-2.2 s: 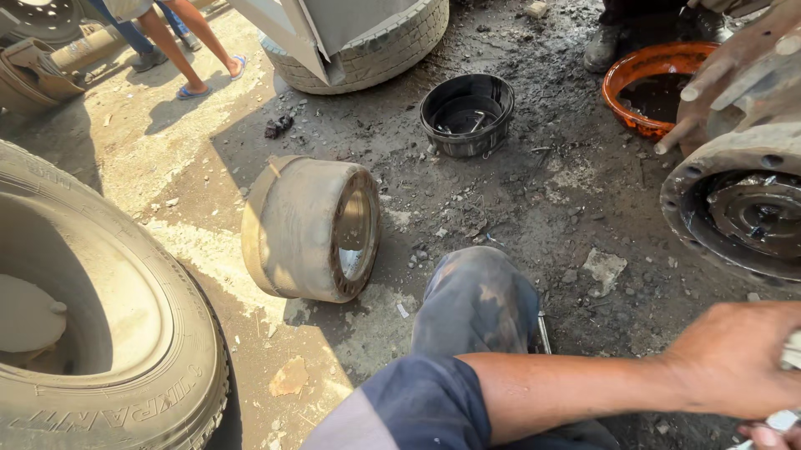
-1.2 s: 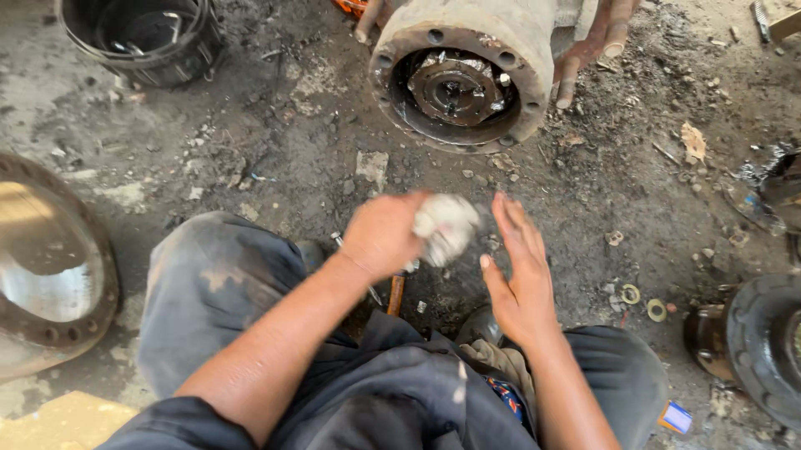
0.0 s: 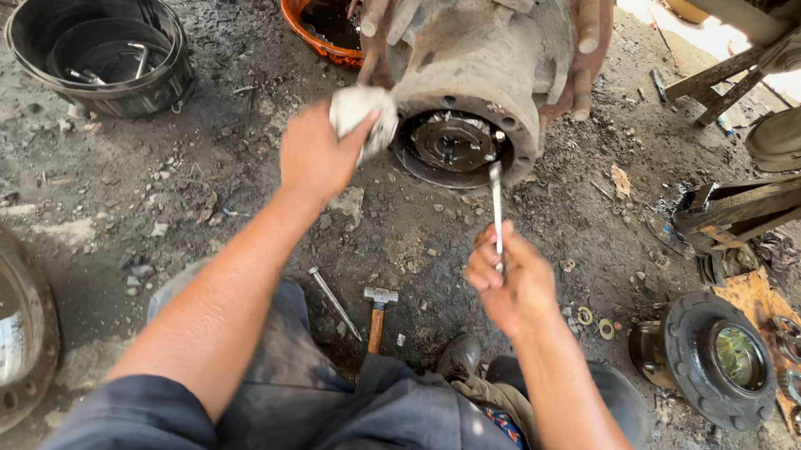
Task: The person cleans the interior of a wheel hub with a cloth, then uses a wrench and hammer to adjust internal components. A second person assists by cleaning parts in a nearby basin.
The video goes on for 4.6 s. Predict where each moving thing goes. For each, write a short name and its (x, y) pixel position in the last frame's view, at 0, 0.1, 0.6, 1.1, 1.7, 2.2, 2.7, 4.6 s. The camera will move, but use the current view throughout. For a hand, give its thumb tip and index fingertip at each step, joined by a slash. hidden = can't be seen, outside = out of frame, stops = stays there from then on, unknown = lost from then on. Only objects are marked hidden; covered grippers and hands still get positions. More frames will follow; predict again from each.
white cloth rag: (364, 116) (359, 141) (356, 152) (368, 146) (370, 146) (370, 146) (376, 144) (338, 154)
silver open-ended wrench: (498, 217) (507, 202) (499, 189) (495, 188) (443, 176) (495, 190) (494, 189) (427, 148)
left hand: (371, 122)/(341, 116) (372, 137)/(343, 136) (367, 147)/(346, 141) (379, 136)/(355, 139) (383, 135)/(362, 137) (384, 134)/(365, 137) (389, 135)/(369, 137) (353, 144)/(337, 152)
right hand: (511, 226)/(493, 242) (516, 208)/(499, 224) (511, 193)/(497, 213) (505, 187)/(493, 208) (455, 167)/(437, 173) (508, 183)/(487, 205) (505, 184)/(480, 197) (452, 136)/(412, 142)

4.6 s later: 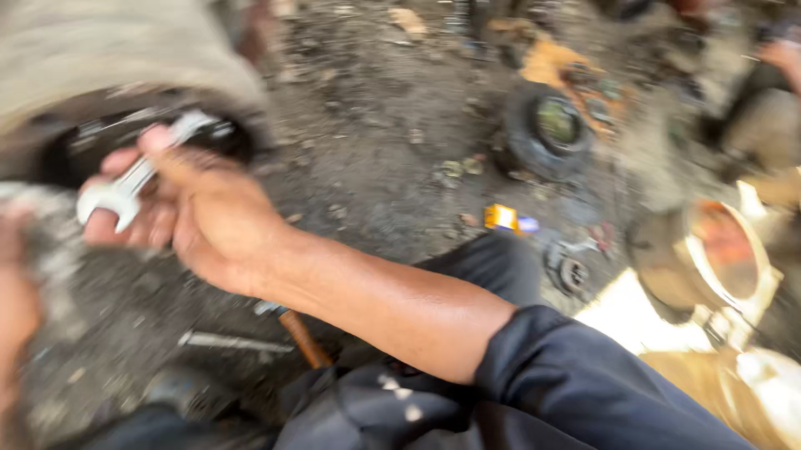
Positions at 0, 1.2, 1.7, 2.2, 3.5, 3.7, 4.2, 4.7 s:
white cloth rag: (50, 238) (120, 168) (94, 132) (110, 150) (68, 196) (89, 199) stops
silver open-ended wrench: (144, 169) (251, 140) hidden hidden (148, 140) (176, 188) (263, 155) (257, 141)
left hand: (55, 213)/(49, 233) (130, 181)/(99, 183) (118, 137)/(114, 141) (113, 162)/(114, 185) (86, 180)/(77, 192) (85, 183)/(79, 191) (83, 179)/(80, 186) (87, 178)/(83, 185)
right hand: (161, 134)/(118, 173) (252, 136)/(249, 169) unknown

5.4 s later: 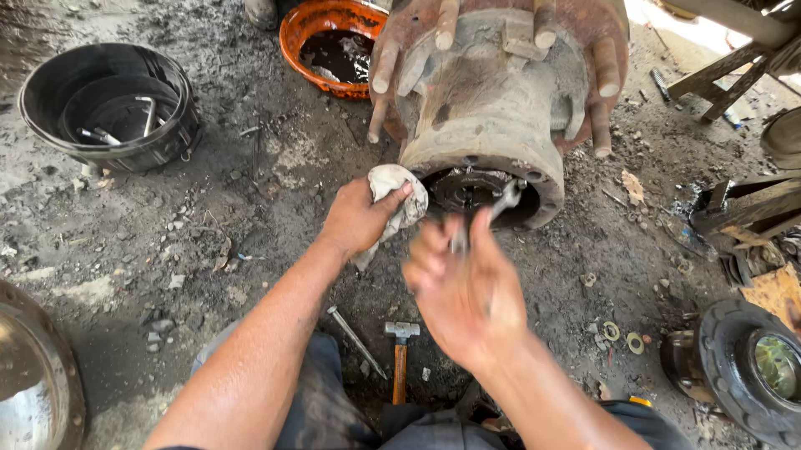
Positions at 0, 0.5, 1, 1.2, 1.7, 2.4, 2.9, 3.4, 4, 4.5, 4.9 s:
white cloth rag: (398, 198) (426, 179) (422, 180) (423, 180) (405, 198) (406, 198) (405, 199) (403, 199) (410, 198) (411, 198) (402, 196)
silver open-ended wrench: (486, 217) hidden hidden hidden (525, 241) (522, 214) (516, 229) (535, 220) (531, 220) (532, 219) (498, 187)
left hand: (410, 187)/(394, 190) (425, 191)/(405, 196) (430, 180)/(410, 197) (431, 177)/(402, 191) (416, 190)/(399, 193) (417, 189)/(385, 199) (418, 188)/(393, 198) (415, 189)/(386, 202) (419, 190)/(388, 201) (422, 190)/(389, 201) (419, 188)/(398, 194)
right hand: (496, 222)/(462, 237) (491, 202)/(472, 210) (504, 207)/(506, 216) (495, 198)/(502, 213) (535, 241)/(508, 263) (530, 208)/(516, 231) (527, 230)/(505, 272) (549, 222)/(541, 265) (547, 228)/(542, 270) (547, 225)/(536, 267) (528, 172)/(500, 186)

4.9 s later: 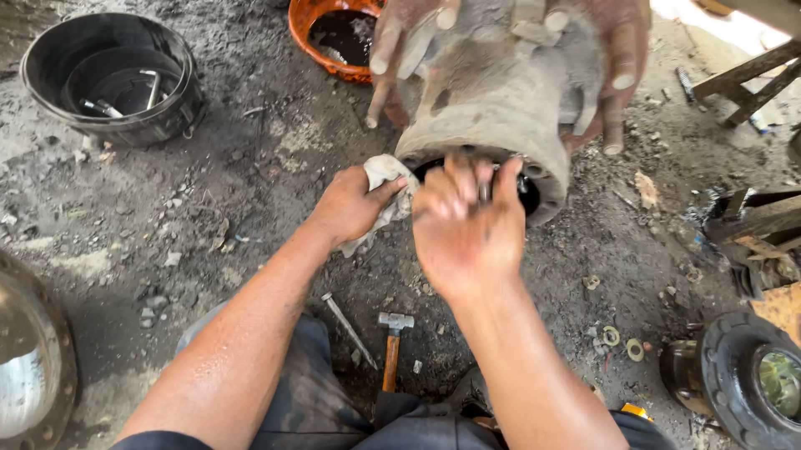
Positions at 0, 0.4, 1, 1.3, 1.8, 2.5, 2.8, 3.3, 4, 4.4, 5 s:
silver open-ended wrench: (486, 184) (466, 198) (524, 228) (517, 221) (496, 224) (521, 221) (517, 221) (492, 198) (517, 224) (492, 174) (518, 232)
right hand: (521, 168)/(486, 182) (477, 202)/(440, 212) (540, 243)/(519, 260) (528, 232)/(510, 251) (500, 243)/(474, 278) (535, 231)/(519, 270) (527, 225)/(510, 268) (498, 193)/(471, 218) (535, 232)/(508, 286) (527, 161)/(493, 176) (539, 243)/(510, 300)

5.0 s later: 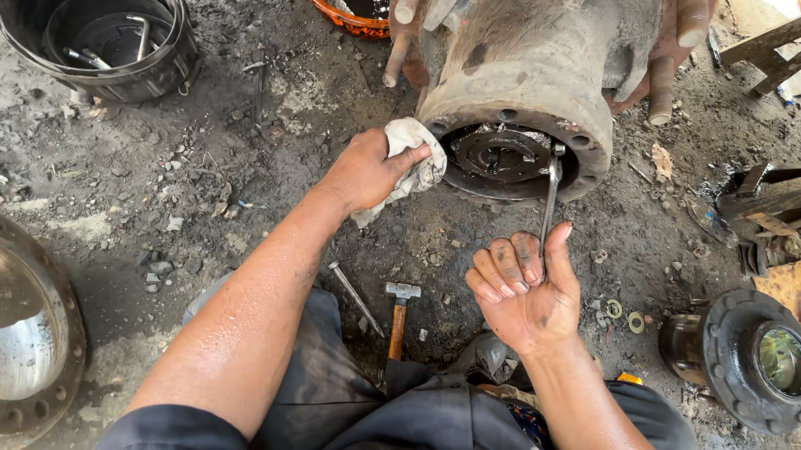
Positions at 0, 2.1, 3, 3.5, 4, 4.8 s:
white cloth rag: (414, 156) (439, 140) (437, 151) (438, 148) (438, 149) (431, 147)
silver open-ended wrench: (549, 210) hidden (566, 190) (573, 182) (567, 186) hidden
left hand: (426, 152)/(390, 157) (466, 138)/(435, 145) (450, 145)/(436, 145) (450, 144)/(420, 146) (451, 143)/(430, 145) (445, 146)/(426, 148)
right hand: (571, 222)/(537, 281) (532, 139)/(480, 194) (587, 202)/(552, 263) (583, 181)/(560, 214) (583, 195)/(546, 241) (602, 119)/(566, 156)

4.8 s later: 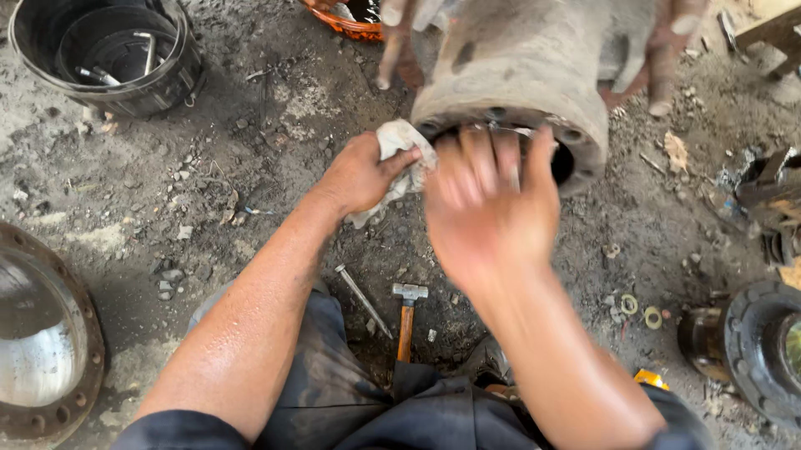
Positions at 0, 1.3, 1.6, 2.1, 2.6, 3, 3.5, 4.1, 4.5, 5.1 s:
silver open-ended wrench: hidden (540, 198) (512, 137) (539, 214) (537, 195) (537, 206) (538, 219) (523, 176) (527, 228) (542, 202)
left hand: (417, 155)/(401, 156) (419, 152)/(398, 153) (418, 153)/(409, 142) (416, 154)/(405, 152) (416, 153)/(391, 159) (416, 153)/(403, 148) (416, 155)/(399, 157) stops
right hand: (556, 125)/(514, 168) (559, 202)/(527, 249) (546, 113)/(509, 142) (563, 219)/(525, 278) (559, 202)/(525, 264) (534, 111)/(481, 155) (550, 235)/(517, 264) (540, 168)/(508, 191) (543, 219)/(514, 262) (559, 198)/(545, 247)

